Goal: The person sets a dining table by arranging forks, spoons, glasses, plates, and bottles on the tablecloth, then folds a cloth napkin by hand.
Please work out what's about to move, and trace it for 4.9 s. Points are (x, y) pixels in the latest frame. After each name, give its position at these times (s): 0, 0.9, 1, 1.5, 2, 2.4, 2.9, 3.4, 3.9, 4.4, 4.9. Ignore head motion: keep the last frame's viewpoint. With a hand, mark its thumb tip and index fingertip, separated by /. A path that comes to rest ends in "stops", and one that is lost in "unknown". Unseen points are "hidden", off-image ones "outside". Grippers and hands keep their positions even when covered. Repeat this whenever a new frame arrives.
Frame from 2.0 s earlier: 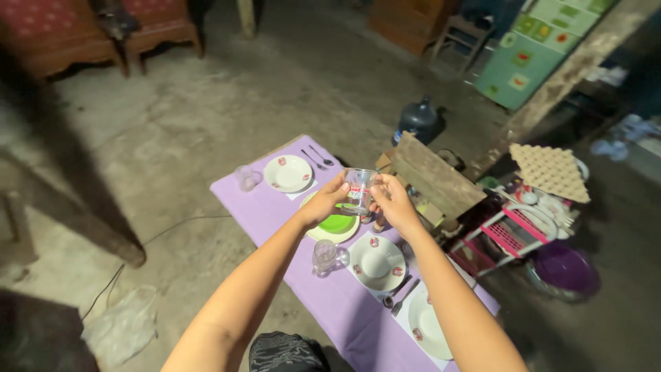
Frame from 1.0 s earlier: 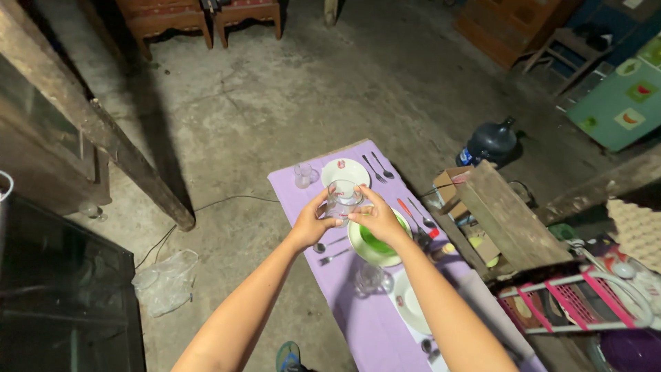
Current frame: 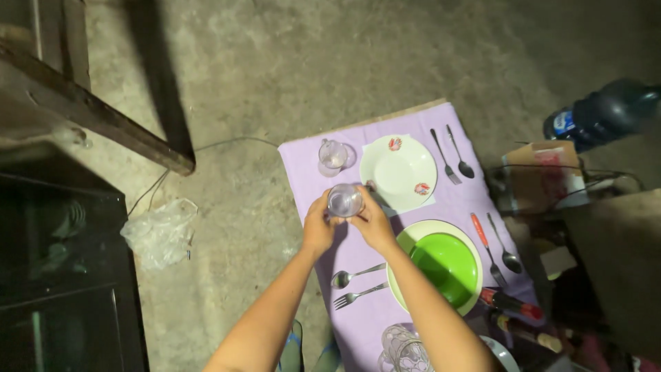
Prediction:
small glass mug with red print: (344, 203) (362, 191) stops
tall patterned glass mug: (410, 353) (410, 353) (410, 353) (410, 353) (410, 353) (410, 353) (426, 302) (432, 327) outside outside outside
left hand: (341, 219)/(333, 188) (338, 205)/(317, 173) (340, 205)/(318, 172) (390, 223)/(377, 188) (435, 332)/(425, 298) (416, 341)/(409, 318) (407, 316)/(411, 289) (414, 351)/(422, 315) outside outside outside
right hand: (349, 219)/(358, 187) (363, 211)/(373, 179) (378, 214)/(391, 181) (483, 262)/(493, 231) outside/(521, 343) (467, 358)/(472, 332) (423, 325)/(444, 297) (428, 348)/(450, 317) outside outside outside

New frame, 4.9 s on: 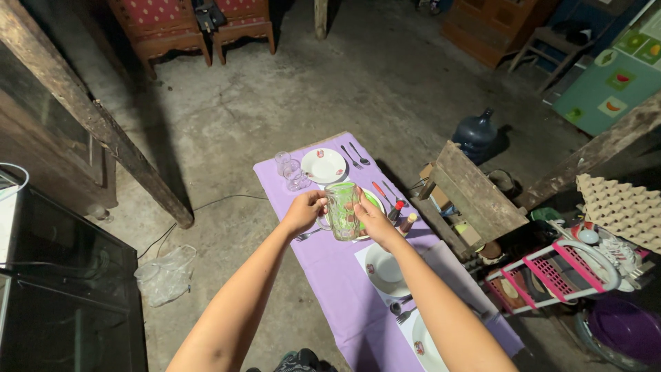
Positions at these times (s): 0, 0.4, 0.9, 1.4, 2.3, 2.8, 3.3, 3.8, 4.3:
small glass mug with red print: (294, 175) (294, 175) (294, 175) (294, 175) (294, 175) (294, 175) (278, 178) (274, 174) (289, 176)
tall patterned glass mug: (344, 211) (337, 212) (309, 212) (296, 202) (288, 196) (295, 197) stops
left hand: (326, 200)/(330, 199) (321, 198)/(322, 197) (300, 210)/(295, 199) (283, 203)/(280, 185) (277, 188)/(272, 175) (260, 181)/(260, 176) (262, 180)/(264, 170) (263, 186)/(267, 179) (260, 195)/(261, 190)
right hand: (356, 205)/(356, 188) (348, 202)/(348, 189) (308, 213)/(313, 191) (293, 208)/(298, 190) (288, 198)/(293, 181) (297, 175)/(294, 171) (279, 170)/(282, 165) (268, 175)/(273, 158) (296, 181)/(289, 176)

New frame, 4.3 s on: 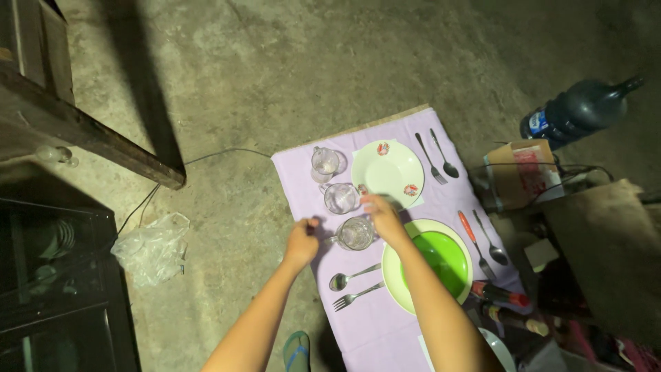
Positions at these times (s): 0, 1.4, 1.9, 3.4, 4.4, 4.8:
left hand: (317, 235)/(318, 225) (345, 262)/(340, 240) (375, 310)/(368, 281) outside outside outside
right hand: (372, 212)/(361, 199) (425, 295)/(439, 264) (524, 361)/(536, 329) outside outside outside

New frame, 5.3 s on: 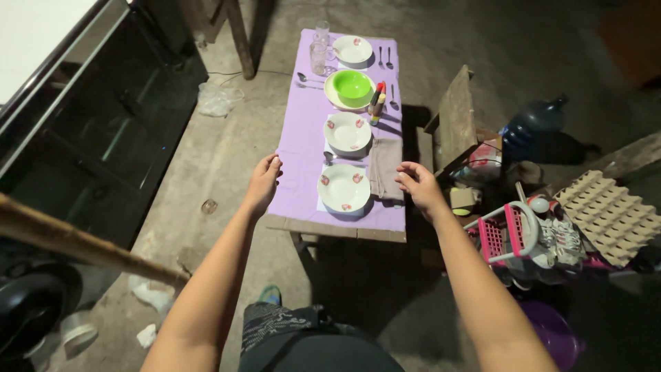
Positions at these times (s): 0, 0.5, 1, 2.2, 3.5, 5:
left hand: (277, 159)/(280, 156) (263, 190)/(266, 183) (253, 223)/(259, 214) (327, 266)/(324, 250) (305, 219)/(306, 217) (324, 208)/(321, 204)
right hand: (401, 174)/(401, 166) (410, 209)/(408, 200) (406, 244)/(402, 238) (493, 272)/(481, 259) (432, 217)/(428, 213) (370, 216)/(374, 214)

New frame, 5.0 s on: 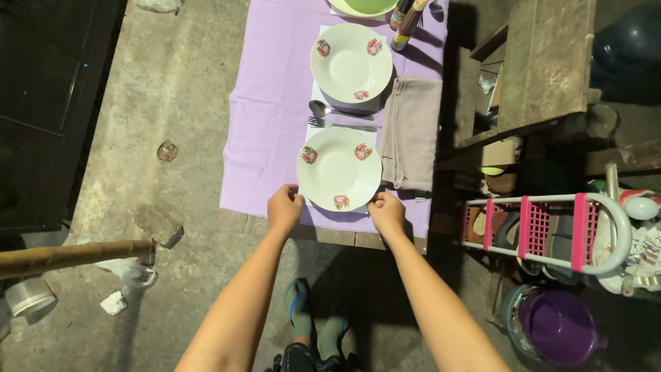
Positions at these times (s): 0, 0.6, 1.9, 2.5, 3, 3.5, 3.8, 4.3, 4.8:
white floral plate: (339, 168) (339, 173) (333, 182) stops
metal fork: (341, 125) (341, 125) (341, 125) (341, 125) (332, 116) (334, 118) (337, 122) (336, 113) (336, 113)
white paper sheet: (339, 168) (339, 172) (331, 180) stops
left hand: (299, 194)/(295, 187) (299, 200)/(296, 194) (285, 186)/(279, 175) (292, 141)/(288, 135) (303, 112)/(298, 110) (304, 114)/(303, 115) (305, 122)/(302, 122) (305, 93)/(302, 91) (304, 106)/(301, 107)
right hand: (369, 204)/(374, 200) (369, 208)/(374, 205) (388, 199)/(391, 193) (382, 142)/(382, 138) (364, 117)/(363, 109) (363, 121)/(362, 116) (364, 127)/(364, 122) (362, 105)/(361, 97) (363, 113)/(360, 107)

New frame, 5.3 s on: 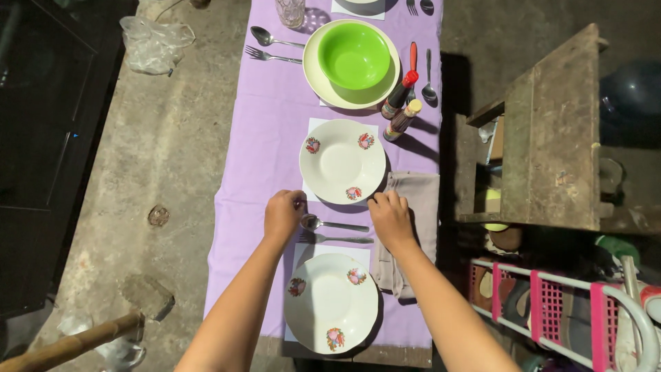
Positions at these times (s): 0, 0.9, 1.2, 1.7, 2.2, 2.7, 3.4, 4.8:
white floral plate: (342, 161) (342, 161) (342, 161) (341, 162) (342, 169) (342, 175) (343, 176) (337, 181)
white paper sheet: (340, 161) (340, 161) (340, 162) (339, 161) (340, 168) (340, 174) stops
left hand: (301, 204)/(304, 198) (302, 201)/(305, 196) (305, 201)/(303, 199) (303, 197)/(303, 196) (301, 207)/(304, 205) (297, 215)/(304, 212) (302, 181)/(298, 167) (263, 199)/(254, 186)
right hand: (375, 210)/(373, 208) (373, 209)/(368, 202) (372, 207)/(369, 201) (371, 206)/(369, 201) (373, 215)/(369, 209) (372, 222)/(372, 218) (373, 196)/(379, 195) (378, 208)/(393, 190)

